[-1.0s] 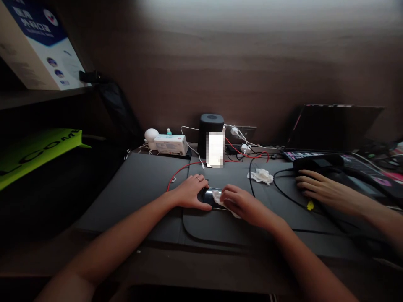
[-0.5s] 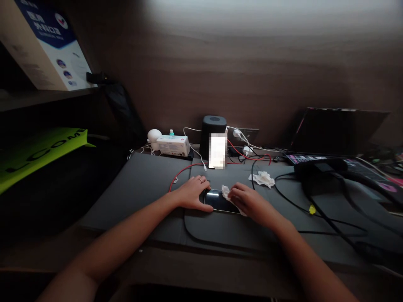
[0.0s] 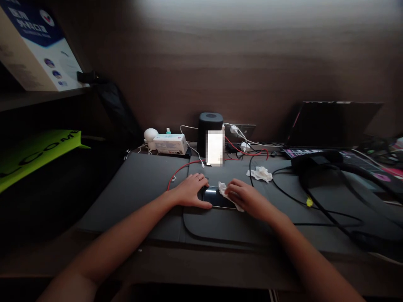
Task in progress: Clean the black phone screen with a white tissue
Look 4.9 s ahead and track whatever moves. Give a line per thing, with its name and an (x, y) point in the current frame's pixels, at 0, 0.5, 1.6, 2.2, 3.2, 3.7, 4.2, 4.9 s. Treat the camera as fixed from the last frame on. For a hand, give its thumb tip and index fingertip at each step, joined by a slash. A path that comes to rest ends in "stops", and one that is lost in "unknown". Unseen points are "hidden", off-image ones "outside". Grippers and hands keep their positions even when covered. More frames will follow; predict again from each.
crumpled white tissue: (225, 190) (224, 193) (216, 195) (223, 192) (215, 196) (224, 192) (230, 192) (230, 191)
right hand: (228, 195)/(226, 199) (230, 197)/(228, 201) (222, 197)/(220, 201) (225, 197)/(220, 200) (226, 198)/(221, 201) (229, 194)/(222, 195) (229, 190)/(225, 193) (233, 205)/(226, 189)

